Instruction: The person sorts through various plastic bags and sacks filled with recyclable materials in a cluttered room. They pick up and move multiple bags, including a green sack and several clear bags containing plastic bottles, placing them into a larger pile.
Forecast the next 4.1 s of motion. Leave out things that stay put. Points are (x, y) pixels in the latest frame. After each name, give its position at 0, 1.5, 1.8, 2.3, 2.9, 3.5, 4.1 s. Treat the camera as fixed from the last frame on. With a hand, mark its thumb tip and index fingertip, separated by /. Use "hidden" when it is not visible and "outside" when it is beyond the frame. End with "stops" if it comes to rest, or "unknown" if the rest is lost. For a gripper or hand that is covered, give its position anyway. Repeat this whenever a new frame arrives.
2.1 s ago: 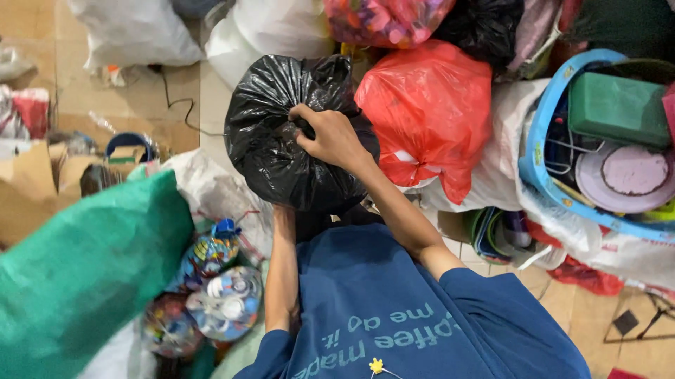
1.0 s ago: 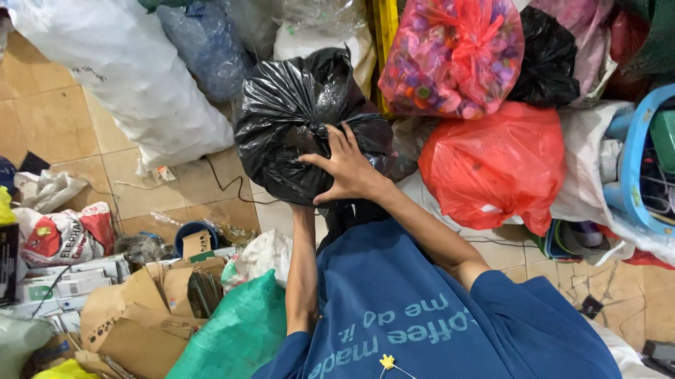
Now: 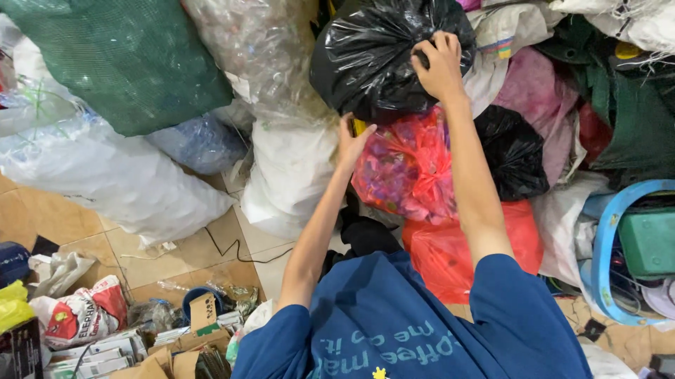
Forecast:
left hand: (375, 127)/(353, 113) (301, 222)/(276, 208) (286, 252)/(262, 247) (270, 354)/(249, 363) outside outside outside
right hand: (415, 61)/(419, 53) (373, 99)/(386, 83) (305, 187)/(305, 175) (263, 336)/(253, 337) outside outside outside

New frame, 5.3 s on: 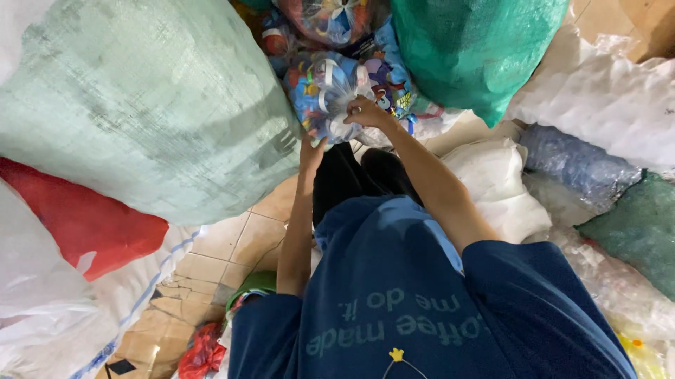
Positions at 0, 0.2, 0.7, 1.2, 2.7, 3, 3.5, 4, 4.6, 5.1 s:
clear bag of blue and white lids: (328, 97) (329, 92) (388, 136) (452, 216) (553, 289) (576, 325) outside outside outside outside
left hand: (327, 134)/(315, 125) (314, 126)/(310, 126) (340, 125)/(355, 128) (394, 187)/(403, 192) (521, 242)/(514, 245) (547, 278)/(536, 280) (544, 353)/(535, 352) (493, 329)/(509, 339) (513, 336)/(534, 345) (549, 241)/(564, 233)
right hand: (345, 121)/(350, 111) (346, 124)/(351, 118) (391, 175)/(401, 175) (433, 261)/(445, 271) (568, 313)/(573, 323) (592, 350)/(593, 362) outside (505, 369)/(505, 378) (512, 360)/(515, 377) (533, 304)/(540, 313)

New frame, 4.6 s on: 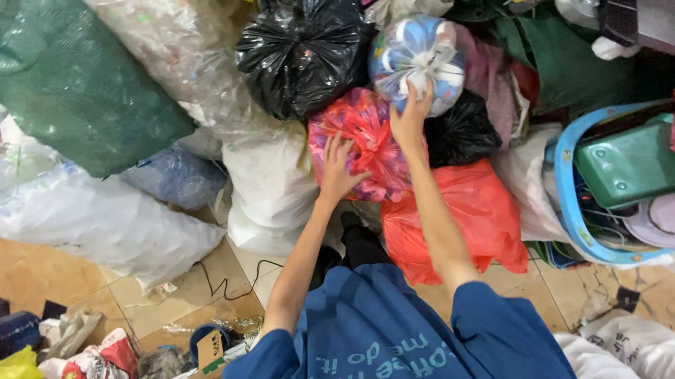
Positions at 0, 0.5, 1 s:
left hand: (369, 174)/(351, 140) (268, 269)/(248, 263) (238, 339)/(216, 346)
right hand: (390, 105)/(407, 81) (325, 226)/(323, 210) (227, 305)/(206, 303)

